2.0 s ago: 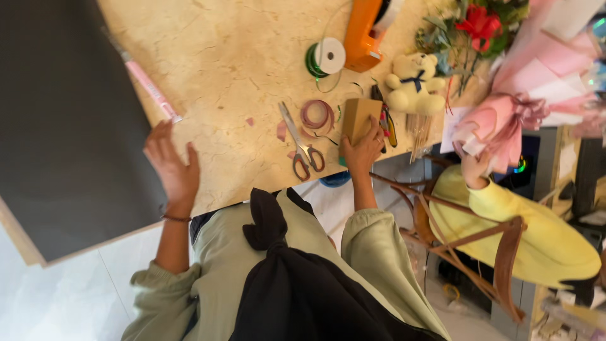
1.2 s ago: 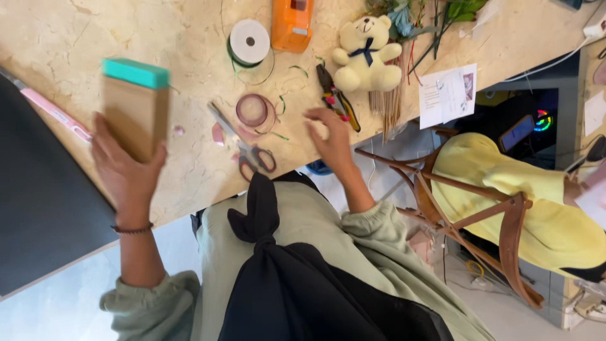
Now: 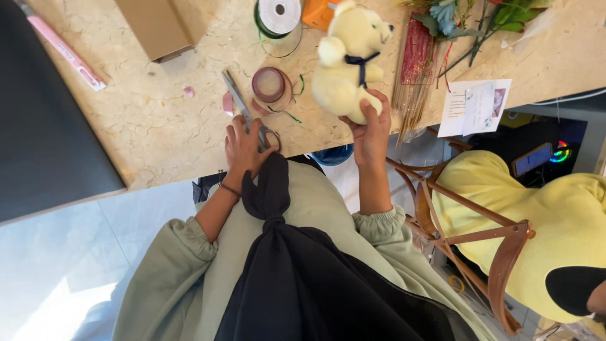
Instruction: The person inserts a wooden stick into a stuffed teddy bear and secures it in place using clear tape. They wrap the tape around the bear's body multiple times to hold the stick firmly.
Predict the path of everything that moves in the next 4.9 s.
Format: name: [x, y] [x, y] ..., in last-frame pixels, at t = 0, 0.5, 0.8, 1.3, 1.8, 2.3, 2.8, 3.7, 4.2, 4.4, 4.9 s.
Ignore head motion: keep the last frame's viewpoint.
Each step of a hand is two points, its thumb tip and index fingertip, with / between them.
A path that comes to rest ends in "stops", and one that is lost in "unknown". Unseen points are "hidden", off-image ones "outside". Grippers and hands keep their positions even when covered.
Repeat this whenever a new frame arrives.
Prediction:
cream teddy bear with navy bow: [348, 64] [374, 76] [383, 86] [229, 95] [235, 66] stops
brown-handled scissors: [246, 116] [272, 105] [317, 103] [312, 120] stops
pink ribbon roll: [270, 85] [288, 79] [331, 76] [332, 75] [333, 73] [298, 86] [277, 126] [257, 132] [263, 110] [254, 107] [258, 133]
left hand: [276, 151]/[257, 123] [285, 135]/[278, 107] [320, 135]/[320, 107] [167, 127]/[164, 117] [185, 132]/[188, 124] [310, 104]/[277, 56] [277, 137]/[271, 111] [258, 153]/[255, 125] [255, 127]/[243, 92] [243, 119]/[234, 88] [240, 134]/[233, 104]
right hand: [366, 101]/[369, 92] [387, 109]/[392, 101] [397, 120]/[404, 111] [311, 104]/[319, 80] [323, 86]/[338, 55] [285, 106]/[307, 57] [295, 113]/[289, 67] [335, 103]/[334, 85] [302, 112]/[310, 103] [302, 121]/[301, 101] [275, 131]/[268, 114]

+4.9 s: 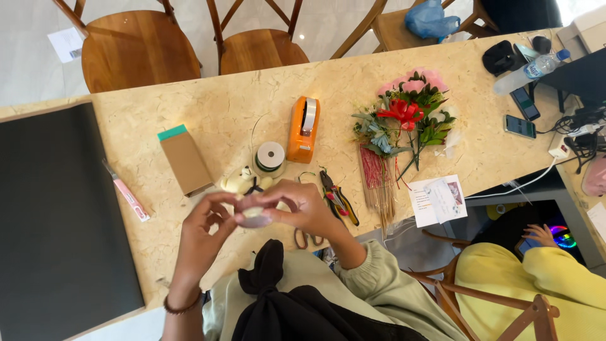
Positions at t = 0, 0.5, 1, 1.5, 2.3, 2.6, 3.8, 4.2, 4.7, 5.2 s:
pink ribbon roll: [253, 212] [258, 218] [268, 226] [256, 225] [239, 222] [198, 215] [187, 205] [186, 206] [195, 219] [195, 219]
strip of clear tape: hidden hidden hidden hidden hidden hidden hidden [189, 196] [176, 213] hidden
left hand: [242, 217]/[237, 198] [247, 224]/[244, 209] [256, 228]/[253, 217] [245, 222]/[239, 217] [217, 220]/[218, 211] [179, 213]/[176, 204] [161, 204]/[155, 197] [162, 207]/[156, 201] [162, 221]/[159, 217] [158, 227]/[152, 221]
right hand: [264, 211]/[259, 200] [257, 215]/[267, 208] [263, 221]/[270, 210] [255, 225]/[259, 209] [256, 199]/[255, 196] [314, 149]/[320, 147] [318, 168]/[319, 167] [204, 193]/[189, 162] [174, 212]/[178, 180] [222, 203]/[225, 184]

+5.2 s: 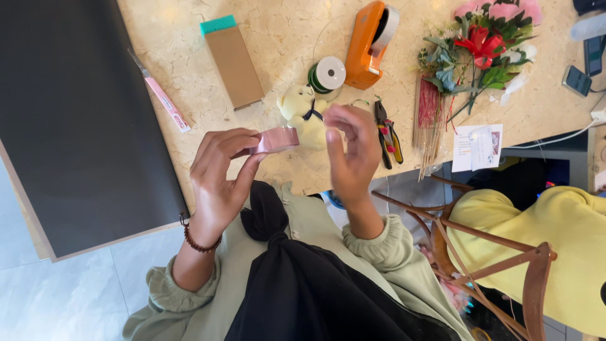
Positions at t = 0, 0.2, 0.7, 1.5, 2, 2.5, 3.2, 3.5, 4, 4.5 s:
pink ribbon roll: [276, 141] [266, 143] [280, 172] [368, 134] stops
left hand: [262, 149]/[255, 141] [270, 145]/[265, 136] [279, 171]/[274, 162] [243, 182]/[232, 170] [251, 193]/[243, 181] [237, 182]/[216, 152] [236, 180]/[217, 150] [276, 180]/[272, 161] [344, 184]/[368, 164] [333, 182]/[355, 158]
right hand: [331, 129]/[336, 106] [269, 166]/[271, 130] [287, 179]/[291, 153] [336, 159]/[336, 161] [289, 174]/[284, 161] [263, 145]/[257, 143] [348, 143]/[349, 138] [339, 141]/[341, 139] [386, 193]/[397, 188] [385, 137]/[395, 131]

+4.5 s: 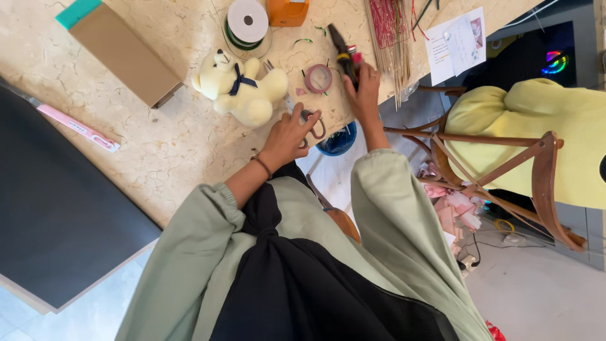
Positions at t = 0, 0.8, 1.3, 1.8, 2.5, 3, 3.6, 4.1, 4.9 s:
brown-handled scissors: [298, 112] [277, 110] [280, 106] [276, 105] [275, 108] [276, 107] [274, 105] [280, 111] [280, 111]
pink ribbon roll: [318, 79] [331, 58] outside stops
pliers with black, red and yellow handles: [347, 57] [362, 32] [362, 32] [362, 32] [362, 32] [362, 32] [362, 32] [364, 29] [367, 36]
left hand: [304, 145]/[318, 112] [280, 149]/[297, 122] [281, 151]/[299, 119] [281, 156]/[298, 118] [278, 158]/[293, 120] [279, 158]/[294, 117] [279, 156]/[292, 117] [293, 168]/[294, 130] [219, 140]/[199, 122]
right hand: [345, 75]/[355, 64] [322, 62]/[337, 38] [325, 12]/[324, 5] [283, 70]/[295, 42] [312, 62]/[315, 60] [287, 96]/[297, 66] [388, 125]/[387, 119] [371, 51]/[379, 39] [272, 96]/[278, 66]

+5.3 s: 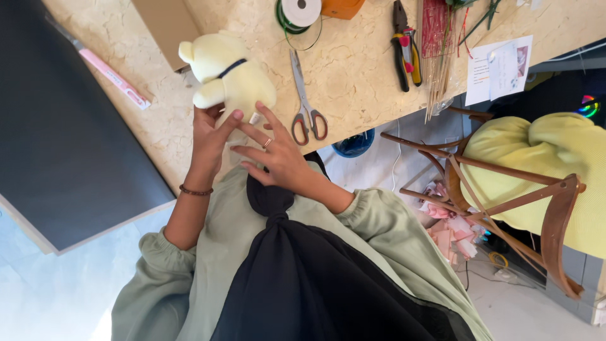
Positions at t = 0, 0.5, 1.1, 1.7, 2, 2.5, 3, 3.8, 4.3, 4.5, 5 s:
cream teddy bear with navy bow: [229, 76] [233, 99] [224, 114] stops
thin wooden sticks: hidden hidden [437, 80] [443, 70] [447, 65] [447, 79] [351, 81] [282, 104] [288, 105] [290, 106] [285, 104]
left hand: [239, 110]/[219, 92] [240, 141]/[227, 110] [213, 143]/[188, 114] [179, 135]/[165, 119] [173, 144]/[164, 131] [174, 136]/[168, 123] [261, 117]/[257, 95] [294, 129]/[298, 110] [298, 130]/[301, 108] [298, 131]/[302, 110] [292, 126]/[297, 115]
right hand: [241, 159]/[232, 147] [365, 102]/[356, 101] [431, 103]/[434, 101] [443, 82]/[444, 82] [445, 83]/[445, 85] [450, 107]/[442, 106] [354, 133]/[353, 130] [312, 154]/[307, 152] [309, 150]/[308, 146] [305, 151]/[306, 146] [301, 152]/[299, 146]

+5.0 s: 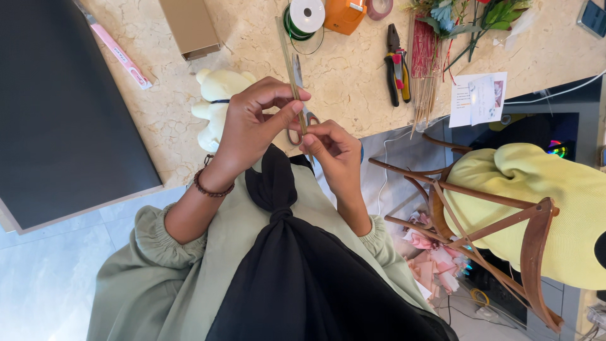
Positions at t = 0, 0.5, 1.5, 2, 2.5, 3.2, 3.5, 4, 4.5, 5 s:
cream teddy bear with navy bow: [217, 104] [217, 104] [245, 60] [243, 64] [248, 65] [252, 66] [251, 65] [243, 68] [249, 67] [254, 69]
thin wooden sticks: [294, 85] [288, 89] [278, 112] [278, 116] [278, 111] [274, 109] [275, 109] [272, 111] [275, 110] [271, 97]
left hand: [301, 103]/[306, 93] [262, 94]/[261, 72] [255, 85]/[200, 43] [257, 91]/[194, 48] [264, 93]/[202, 51] [248, 77]/[211, 58] [252, 81]/[210, 59] [243, 80]/[208, 68] [244, 79]/[216, 62] [251, 83]/[222, 68]
right hand: [304, 136]/[302, 132] [293, 114]/[297, 118] [290, 140]/[294, 146] [290, 147]/[296, 150] [285, 137]/[288, 138] [282, 133]/[285, 133] [282, 134]/[285, 135] [282, 133]/[284, 135] [283, 131]/[285, 132] [280, 127]/[283, 129]

